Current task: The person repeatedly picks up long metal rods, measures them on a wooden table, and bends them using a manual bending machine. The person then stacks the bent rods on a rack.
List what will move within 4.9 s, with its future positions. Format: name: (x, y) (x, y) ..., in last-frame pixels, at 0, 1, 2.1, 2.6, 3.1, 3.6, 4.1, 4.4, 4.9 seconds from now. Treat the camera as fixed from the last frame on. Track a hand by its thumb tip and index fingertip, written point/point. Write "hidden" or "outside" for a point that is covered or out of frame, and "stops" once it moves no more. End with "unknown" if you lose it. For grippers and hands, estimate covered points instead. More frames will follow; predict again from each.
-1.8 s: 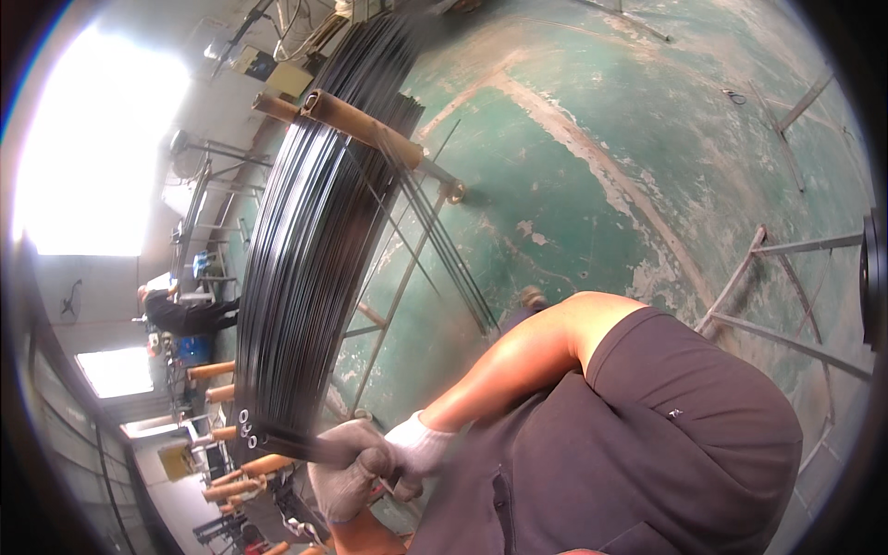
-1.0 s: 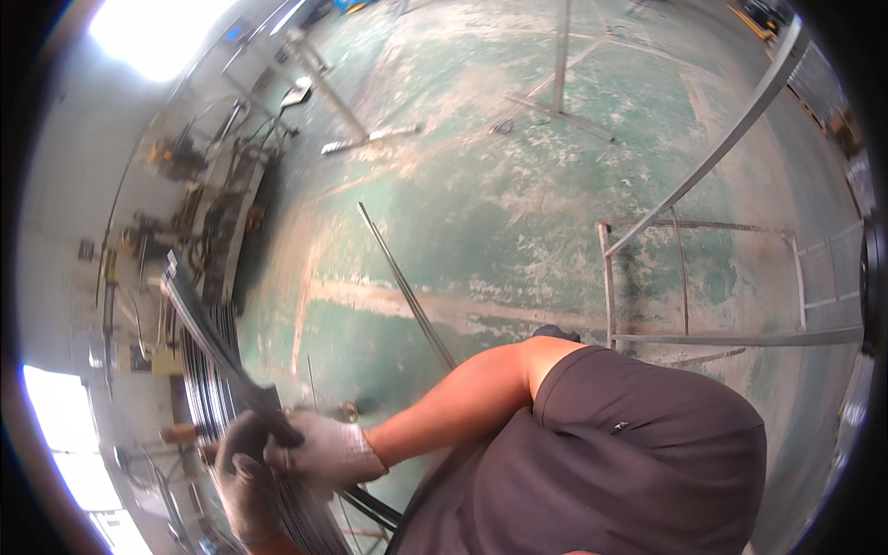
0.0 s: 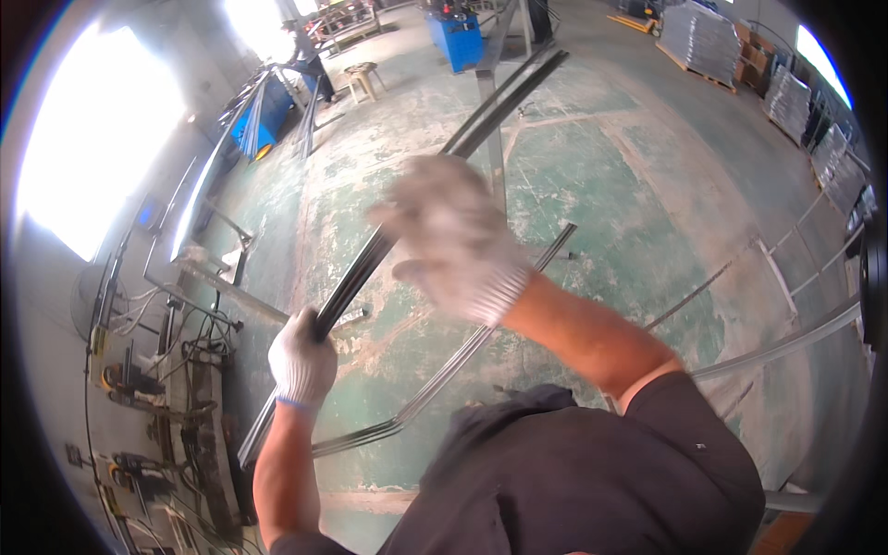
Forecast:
bundle of bent metal rods: (284, 388) (299, 32) outside (555, 14) (544, 15) (561, 6) stops
U-shaped metal rod: hidden hidden (473, 9) (516, 55) (525, 47) (530, 62) (549, 70) (552, 72) (586, 86)
left hand: (316, 331)/(318, 326) (369, 32)/(376, 33) (555, 8)/(556, 13) (594, 63)/(590, 63) (577, 51)/(574, 50) (542, 43)/(542, 45) (544, 45)/(542, 50) (512, 43)/(506, 49) (543, 10)/(536, 28)
right hand: (394, 242)/(401, 193) (486, 181)/(489, 179) (548, 94)/(549, 97) (577, 43)/(572, 47) (564, 48)/(564, 50) (565, 68)/(566, 76) (588, 87)/(584, 92) (591, 85)/(576, 89) (593, 108)/(575, 112)

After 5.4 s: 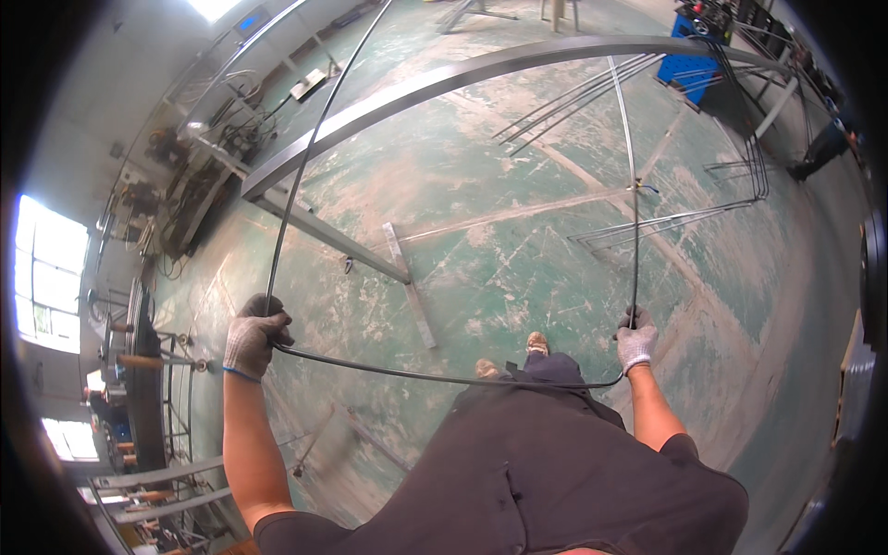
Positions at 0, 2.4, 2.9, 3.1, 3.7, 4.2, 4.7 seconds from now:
U-shaped metal rod: (451, 380) (419, 76) (402, 74) (400, 73) (400, 75) (409, 70) (405, 76)
left hand: (282, 316)/(279, 304) (235, 160)/(231, 160) (237, 157)/(236, 160) (238, 154)/(237, 159) (238, 158)/(232, 162) stops
right hand: (623, 328)/(627, 311) outside (576, 7)/(576, 3) (578, 8)/(576, 5) (579, 10)/(574, 7) (581, 16)/(574, 13) (566, 11)/(567, 8)

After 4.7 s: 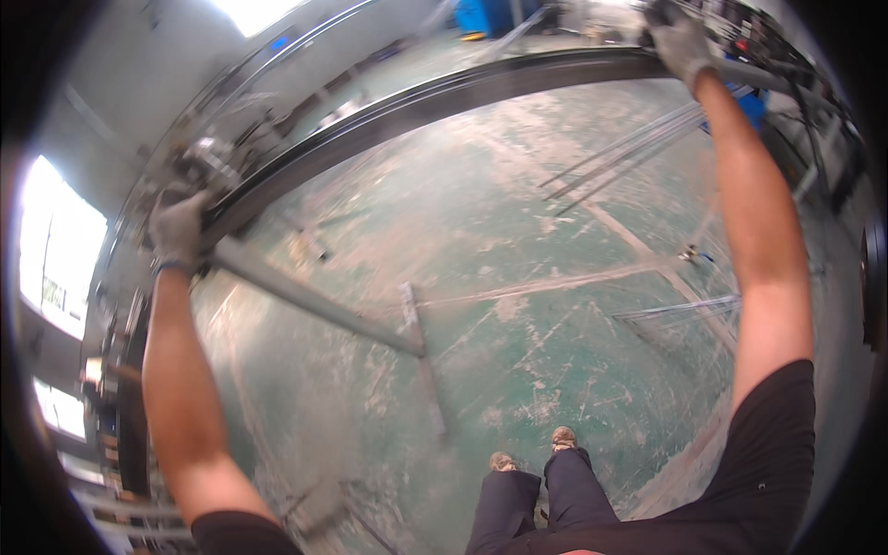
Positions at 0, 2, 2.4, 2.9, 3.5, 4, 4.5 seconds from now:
U-shaped metal rod: (409, 89) (402, 215) (259, 409) (177, 404) (151, 402) (147, 447) (158, 507)
left hand: (194, 205)/(192, 206) (195, 307)/(188, 307) (159, 438)/(154, 437) (148, 444)/(145, 444) (141, 469)/(141, 470) (152, 509)/(151, 509) outside
right hand: (634, 13)/(634, 11) (721, 99)/(725, 86) (596, 203)/(596, 202) (245, 264)/(262, 254) (167, 288)/(168, 287) (140, 362)/(140, 359) (128, 447)/(132, 448)

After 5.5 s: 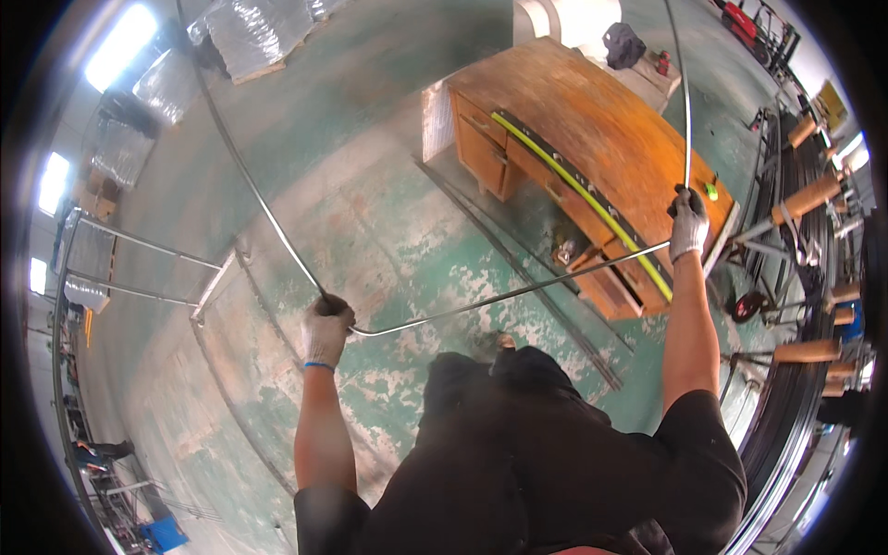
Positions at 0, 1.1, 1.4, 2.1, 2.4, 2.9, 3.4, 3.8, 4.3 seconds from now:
U-shaped metal rod: (516, 291) (465, 66) (474, 74) (477, 85) (475, 86) (477, 79) stops
left hand: (347, 315)/(343, 312) (376, 104)/(373, 102) (390, 103)/(389, 102) (397, 103)/(394, 106) stops
right hand: (685, 190)/(676, 187) (525, 17)/(522, 17) (526, 29)/(524, 29) (538, 43)/(534, 39) (533, 43)/(533, 40) (527, 35)/(524, 36) stops

